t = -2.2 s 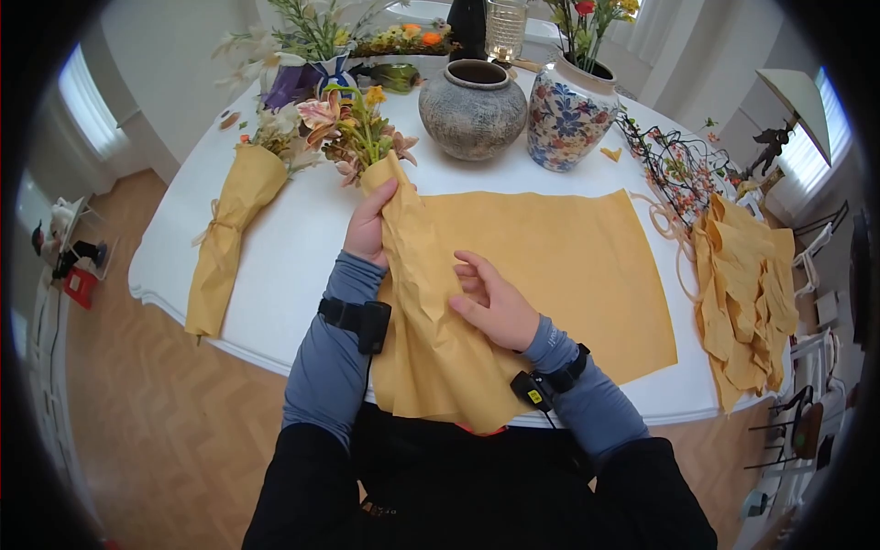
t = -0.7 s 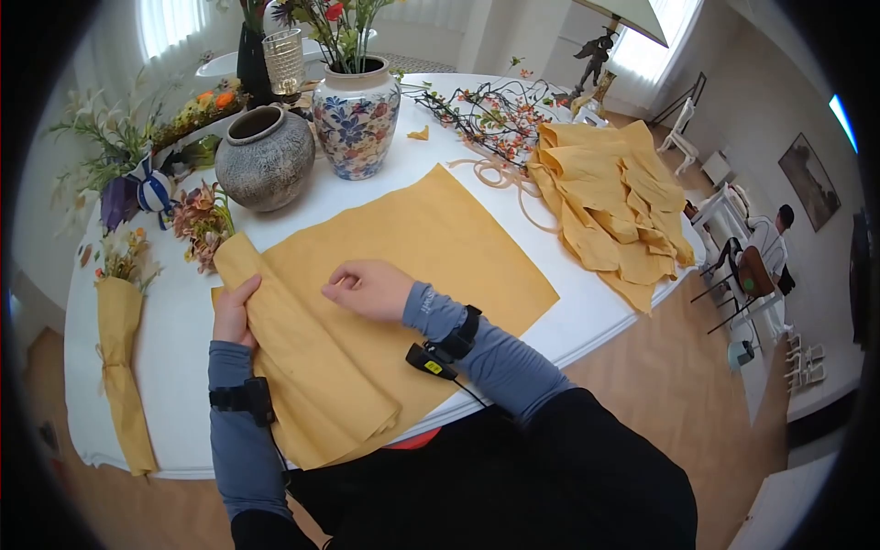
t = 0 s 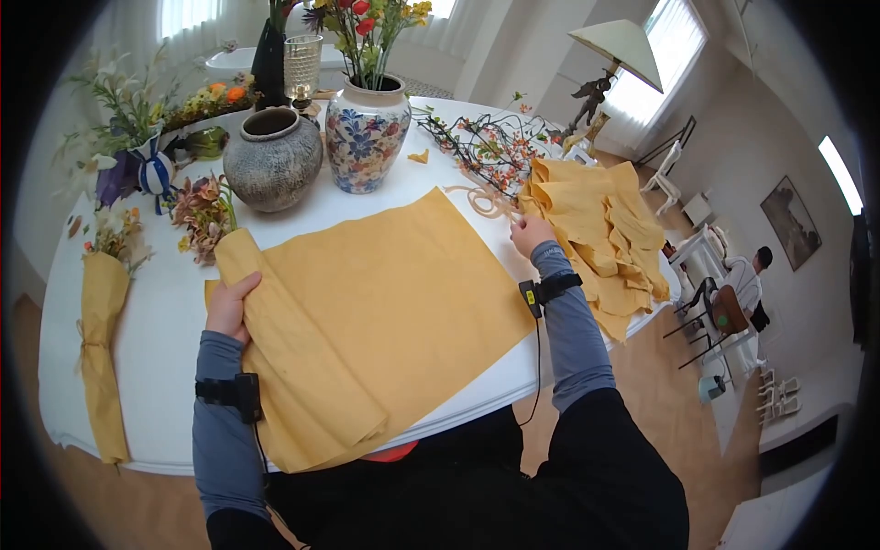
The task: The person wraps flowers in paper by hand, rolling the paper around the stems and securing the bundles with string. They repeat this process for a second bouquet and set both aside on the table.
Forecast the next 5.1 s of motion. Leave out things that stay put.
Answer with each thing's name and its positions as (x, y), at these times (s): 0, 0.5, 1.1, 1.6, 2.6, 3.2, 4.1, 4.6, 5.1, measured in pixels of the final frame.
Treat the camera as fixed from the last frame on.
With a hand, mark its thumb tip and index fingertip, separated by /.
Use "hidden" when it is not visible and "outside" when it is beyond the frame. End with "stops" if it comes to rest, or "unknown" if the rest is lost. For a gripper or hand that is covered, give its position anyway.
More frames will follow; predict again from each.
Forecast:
pink flower bouquet wrapped in yellow paper: (279, 327) (273, 332) (267, 328) (266, 320) (268, 318) (278, 319) (285, 325) (293, 328) (311, 345)
tan string: (492, 205) (407, 227) (410, 248) (403, 250) (372, 264) (376, 262) (386, 259) (316, 292) (325, 301)
left hand: (254, 275)/(257, 263) (253, 277)/(255, 267) (251, 271)/(258, 263) (249, 269)/(257, 259) (257, 270)/(265, 263) (264, 274)/(277, 272) (277, 284)/(284, 286) (282, 291)/(264, 291) (233, 324)/(215, 307)
right hand: (510, 227)/(519, 231) (418, 206)/(403, 199) (348, 286)/(331, 278) (302, 285)/(302, 286) (288, 298)/(298, 289) (291, 294)/(300, 290) (302, 300)/(310, 295) (328, 286)/(328, 281) (340, 282)/(328, 282)

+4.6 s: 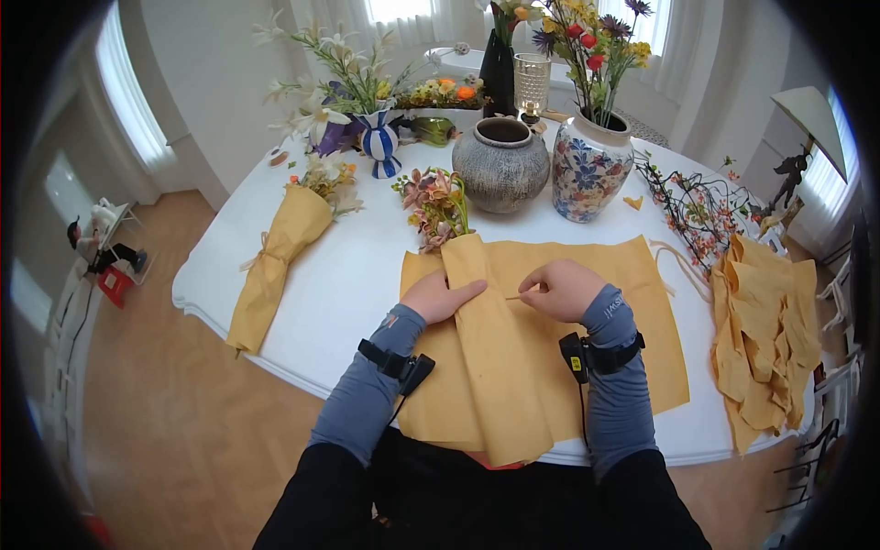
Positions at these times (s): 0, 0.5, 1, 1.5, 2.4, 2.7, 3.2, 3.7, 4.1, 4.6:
tan string: (513, 297) (521, 308) (462, 317) (465, 322) (475, 287) (456, 329) (481, 304) (463, 305) (496, 309) (480, 317)
left hand: (483, 284)/(463, 278) (430, 295)/(417, 275) (419, 283)/(420, 272) (433, 294)/(439, 286) (443, 300)/(450, 312) (444, 309)/(449, 316) (464, 323)/(465, 317) (437, 292)/(441, 282) (433, 303)/(433, 291) (434, 321)/(434, 306)
right hand: (527, 296)/(527, 292) (543, 297)/(532, 292) (533, 286)/(501, 286) (479, 269)/(478, 278) (453, 306)/(454, 314) (463, 322)/(461, 318) (469, 317)/(464, 312) (479, 297)/(465, 297) (539, 297)/(533, 293) (542, 293)/(538, 290)

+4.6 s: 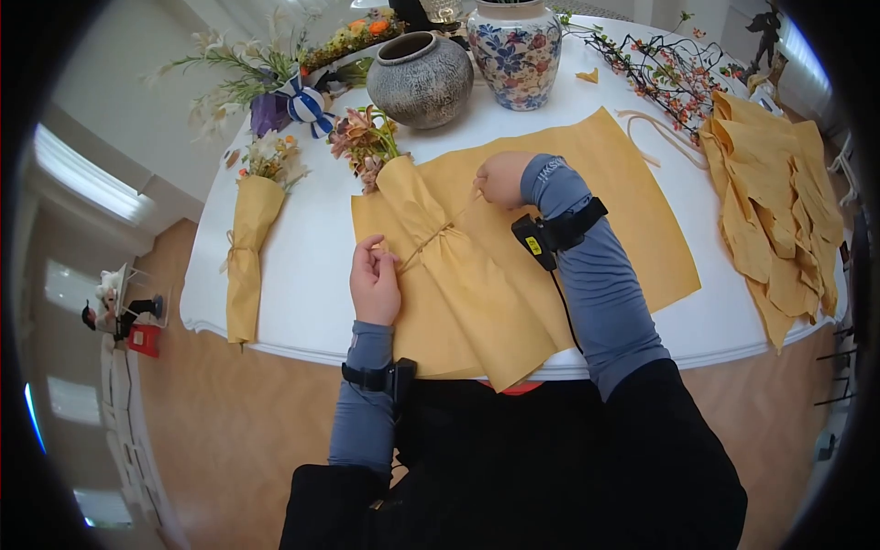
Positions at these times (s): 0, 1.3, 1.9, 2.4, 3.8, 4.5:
tan string: (430, 238) (414, 254) (404, 241) (418, 245) (425, 238) (285, 244)
left hand: (386, 256)/(382, 241) (378, 254)/(367, 238) (358, 216)/(356, 203) (408, 241)/(413, 233) (403, 251)/(400, 256) (394, 243)/(397, 253)
right hand: (488, 194)/(487, 192) (389, 227)/(393, 233) (394, 255)/(408, 254) (397, 236)/(412, 234) (441, 214)/(442, 210) (476, 217)/(475, 214)

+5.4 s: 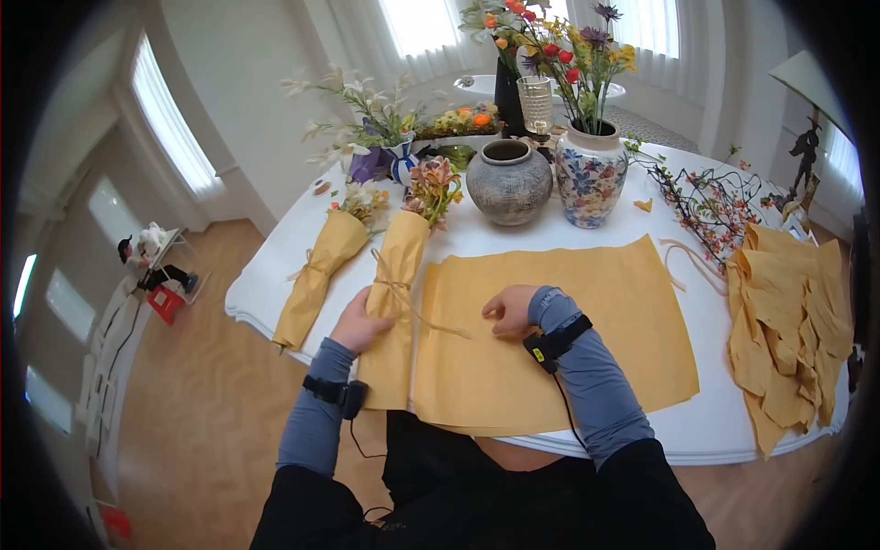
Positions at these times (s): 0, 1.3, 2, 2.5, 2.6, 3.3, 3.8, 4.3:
pink flower bouquet wrapped in yellow paper: (392, 291) (358, 281) stops
bunch of red, yellow and purple flowers: (577, 71) (577, 71) (577, 71) (577, 71) (577, 71) (577, 71) (571, 61) (569, 53)
left hand: (394, 324)/(390, 292) (475, 284)/(452, 279) (427, 262)/(417, 259) (439, 262)/(426, 267) (464, 266)/(454, 275) (473, 289)/(468, 292) stops
right hand: (499, 331)/(488, 313) (530, 326)/(522, 303) (538, 327)/(532, 302) (539, 328)/(531, 299) (541, 327)/(534, 299) (567, 124)/(616, 102) (565, 120)/(607, 99) (576, 108)/(586, 104)

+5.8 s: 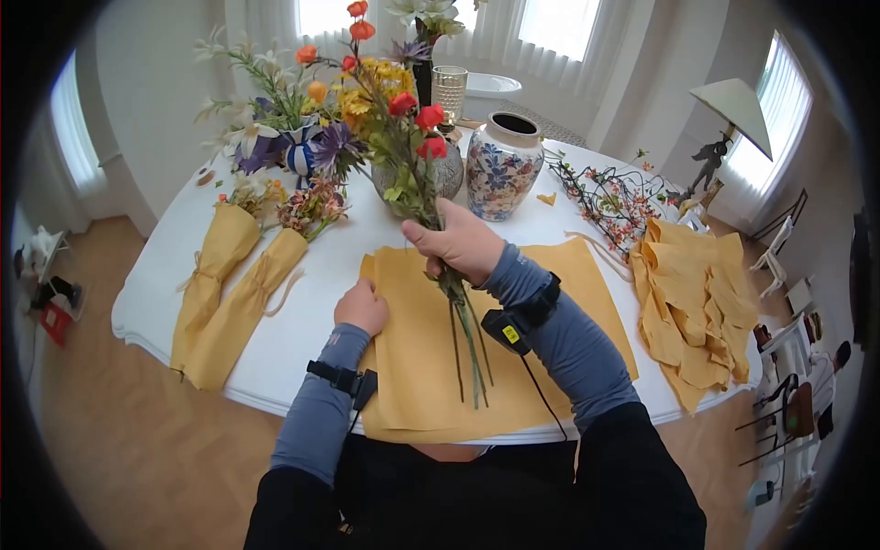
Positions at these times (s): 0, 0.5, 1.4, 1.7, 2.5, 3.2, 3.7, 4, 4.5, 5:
bunch of red, yellow and purple flowers: (410, 181) (388, 241) (387, 268) (389, 266) (399, 268) (383, 240) (377, 239) stops
yellow wrapping paper sheet: (492, 344) (492, 334) (489, 331) (487, 331) (486, 327) (498, 317) stops
left hand: (376, 298)/(370, 292) (367, 310)/(363, 306) (367, 305)/(361, 292) (365, 309)/(363, 290) (376, 296)/(360, 266) (423, 303)/(409, 268) (397, 277)/(372, 259) (396, 280)/(354, 265) (401, 287)/(361, 253) (404, 287)/(358, 250)
right hand: (402, 226)/(413, 222) (384, 283)/(405, 251) (408, 336)/(417, 323) (403, 329)/(412, 317) (405, 324)/(409, 308) (431, 317)/(423, 328) (430, 331)/(452, 339) (430, 331)/(452, 340) (416, 340)/(430, 325) (413, 354)/(424, 328)

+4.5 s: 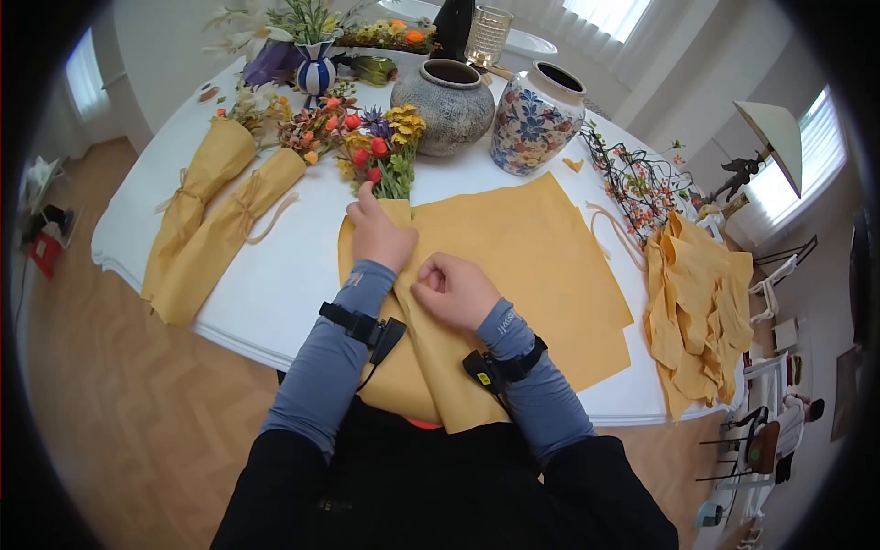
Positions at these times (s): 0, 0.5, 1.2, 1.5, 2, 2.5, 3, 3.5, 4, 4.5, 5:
bunch of red, yellow and purple flowers: (388, 168) (387, 168) (370, 153) (372, 134) (359, 139) (352, 132) (342, 116) (341, 116) (365, 108) (356, 115) (336, 127)
yellow wrapping paper sheet: (505, 282) (505, 282) (501, 276) (485, 261) (473, 246) (465, 258) (456, 245) (454, 245) (451, 258) (436, 258) (433, 266)
left hand: (406, 228)/(366, 183) (409, 228)/(364, 180) (385, 193)/(385, 204) (389, 187)/(417, 185) (395, 200)/(409, 199) (366, 179)/(404, 176) (354, 197)/(396, 188) (402, 192)/(404, 182) (389, 183)/(406, 180) (358, 203)/(413, 190) (398, 194)/(405, 189)
right hand: (416, 292)/(433, 277) (409, 307)/(425, 278) (429, 282)/(421, 263) (437, 272)/(414, 264) (426, 274)/(403, 273) (422, 291)/(401, 273) (431, 282)/(402, 283) (419, 304)/(430, 277) (428, 318)/(417, 283) (455, 332)/(403, 309) (435, 327)/(426, 292)

